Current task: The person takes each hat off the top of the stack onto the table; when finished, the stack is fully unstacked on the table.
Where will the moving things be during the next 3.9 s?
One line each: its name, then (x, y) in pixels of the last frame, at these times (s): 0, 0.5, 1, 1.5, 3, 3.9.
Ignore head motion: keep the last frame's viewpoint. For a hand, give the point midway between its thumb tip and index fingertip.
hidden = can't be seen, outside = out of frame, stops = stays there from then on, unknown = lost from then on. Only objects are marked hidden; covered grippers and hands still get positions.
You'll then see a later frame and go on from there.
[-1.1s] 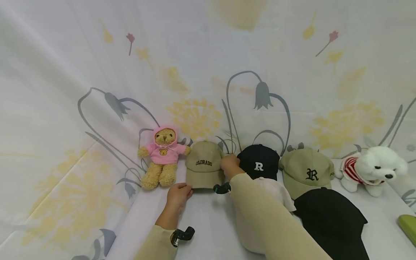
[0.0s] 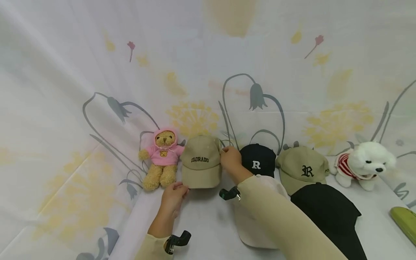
khaki Colorado baseball cap: (201, 161) (199, 170) (197, 189) (199, 203) (198, 212) (199, 214)
left hand: (188, 183) (182, 193) (181, 214) (181, 231) (183, 236) (177, 227)
right hand: (223, 150) (221, 159) (221, 177) (225, 190) (224, 202) (224, 197)

